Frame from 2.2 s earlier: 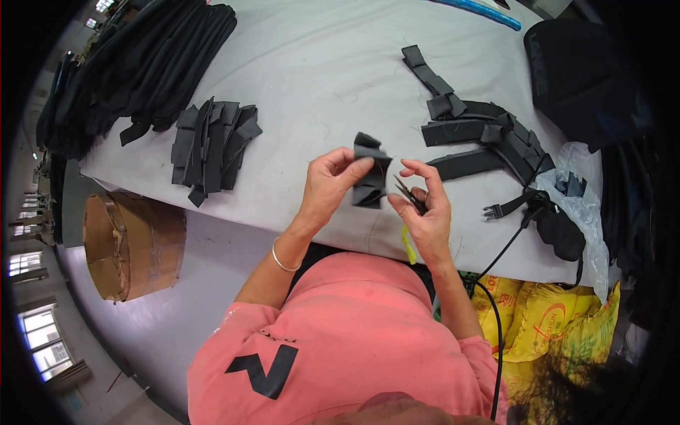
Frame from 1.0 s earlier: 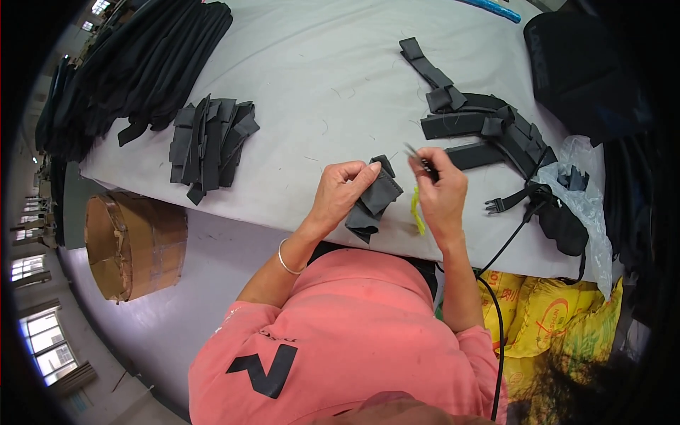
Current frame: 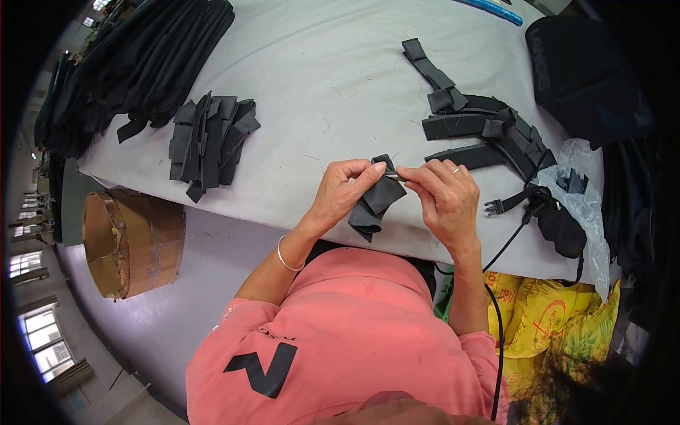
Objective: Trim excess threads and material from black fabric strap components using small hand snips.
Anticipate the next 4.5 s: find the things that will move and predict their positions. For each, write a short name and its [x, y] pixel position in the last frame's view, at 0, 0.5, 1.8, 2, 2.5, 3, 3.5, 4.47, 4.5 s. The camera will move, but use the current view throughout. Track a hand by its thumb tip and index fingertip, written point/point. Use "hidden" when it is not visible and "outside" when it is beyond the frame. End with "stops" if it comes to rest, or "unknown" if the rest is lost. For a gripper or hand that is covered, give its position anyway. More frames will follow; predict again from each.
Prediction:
black fabric strap piece: [376, 199] [379, 192] [400, 174] [393, 178] [396, 188] [390, 164] [379, 168] [391, 173] [391, 173]
thread snips with yellow ribbon: [403, 178] [408, 200] [449, 168] [443, 172] [398, 225] [421, 210] [408, 209] [388, 188] [388, 187]
left hand: [381, 165]/[368, 192] [375, 161]/[369, 183] [327, 147]/[327, 156] [340, 155]/[342, 161] [385, 205]/[392, 199] [371, 189]/[382, 169] [366, 175]/[380, 163] [383, 193]/[380, 190] [383, 193]/[380, 190]
right hand: [409, 182]/[404, 171] [404, 200]/[395, 175] [432, 164]/[435, 169] [424, 172]/[426, 175] [396, 226]/[387, 219] [406, 210]/[405, 202] [395, 208]/[395, 197] [395, 190]/[393, 181] [395, 191]/[393, 182]

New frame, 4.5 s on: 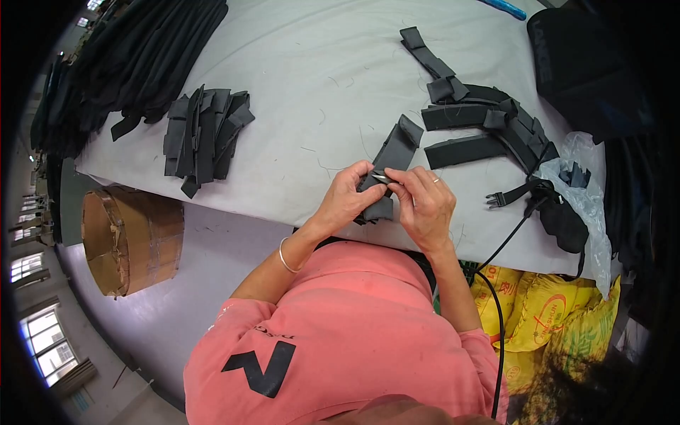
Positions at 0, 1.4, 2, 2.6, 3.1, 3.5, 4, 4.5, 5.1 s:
black fabric strap piece: [390, 165] [392, 166] [369, 178] [373, 182] [373, 184] [373, 184] [373, 184] [368, 182] [390, 180]
thread snips with yellow ribbon: [387, 180] [424, 171] [406, 197] [445, 187] [402, 203] [427, 203] [424, 198] [414, 177] [395, 222]
left hand: [382, 185]/[378, 182] [381, 166]/[382, 143] [376, 166]/[373, 148] [380, 173]/[376, 155] [382, 171]/[377, 155] unknown
right hand: [394, 183]/[392, 174] [407, 171]/[415, 162] [394, 191]/[392, 180] [442, 187]/[448, 177] [403, 205]/[396, 192] [423, 208]/[419, 198] [408, 202]/[409, 183] [388, 182]/[386, 168] [385, 222]/[377, 228]

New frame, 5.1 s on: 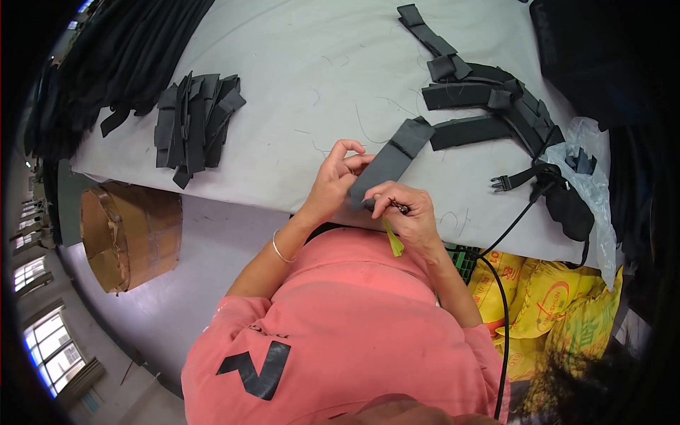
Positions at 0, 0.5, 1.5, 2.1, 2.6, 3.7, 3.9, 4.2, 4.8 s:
black fabric strap piece: [389, 163] [379, 165] [369, 179] [372, 188] [360, 192] [352, 182] [355, 178] [357, 180] [365, 184]
thread snips with yellow ribbon: [395, 206] [385, 223] [426, 178] [395, 222] [409, 195] [391, 192] [393, 191] [392, 186] [408, 175]
left hand: [361, 178]/[362, 151] [368, 158]/[359, 126] [354, 186]/[367, 183] [352, 165]/[361, 158] [357, 187]/[364, 163] [317, 149]/[351, 140] [356, 182]/[348, 131] [342, 178]/[348, 125] [346, 171]/[356, 140]
right hand: [385, 207]/[376, 213] [372, 225]/[369, 226] [401, 179]/[398, 165] [385, 217]/[374, 203] [390, 191]/[391, 178] [373, 195]/[372, 171] [369, 196]/[371, 165] [366, 200]/[367, 164] [377, 185]/[382, 155]

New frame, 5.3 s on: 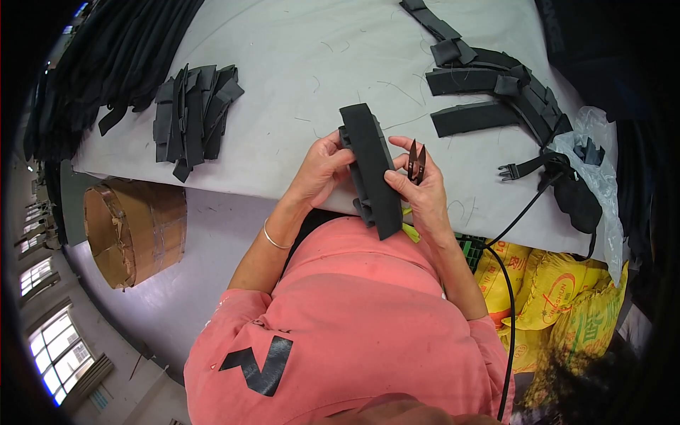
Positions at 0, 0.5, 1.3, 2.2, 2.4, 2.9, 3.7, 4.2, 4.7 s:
black fabric strap piece: [371, 171] [370, 161] [369, 150] [373, 159] [365, 160] [352, 164] [355, 168] [352, 173] [343, 180]
thread snips with yellow ribbon: [416, 165] [415, 172] [429, 175] [388, 216] [374, 223] [366, 225] [397, 195] [398, 198] [370, 198]
left hand: [358, 146]/[365, 133] [352, 144]/[354, 131] [361, 182]/[359, 120] [357, 168]/[365, 137] [341, 146]/[359, 129] [357, 155]/[350, 132] [364, 185]/[358, 144] [360, 190]/[354, 150] [349, 200]/[345, 160]
right hand: [383, 174]/[390, 140] [384, 181]/[384, 154] [402, 165]/[401, 144] [384, 204]/[370, 189] [380, 215]/[364, 204] [379, 221]/[363, 212] [394, 196]/[396, 188] [391, 200]/[394, 194] [374, 204]/[374, 190]

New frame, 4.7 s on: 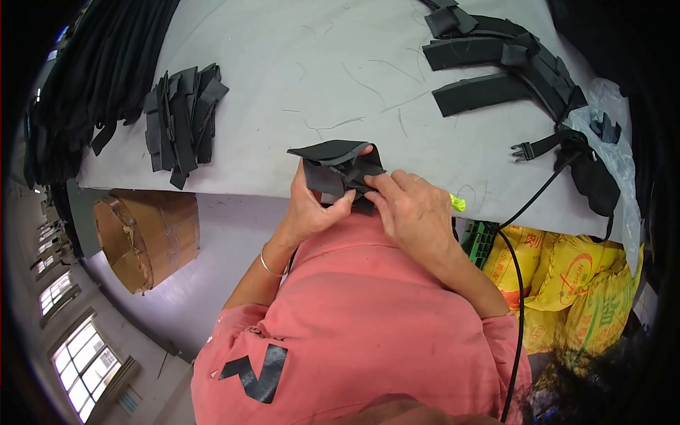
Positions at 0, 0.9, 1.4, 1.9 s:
black fabric strap piece: [340, 172] [334, 160] [350, 156] [337, 159]
thread snips with yellow ribbon: [371, 189] [377, 157] [390, 151] [382, 170]
left hand: [349, 193]/[340, 151] [342, 157]/[341, 134] [322, 150]/[311, 123] [343, 143]/[335, 122]
right hand: [375, 196]/[374, 180] [357, 172]/[359, 162] [368, 170]/[366, 148] [361, 179]/[359, 164]

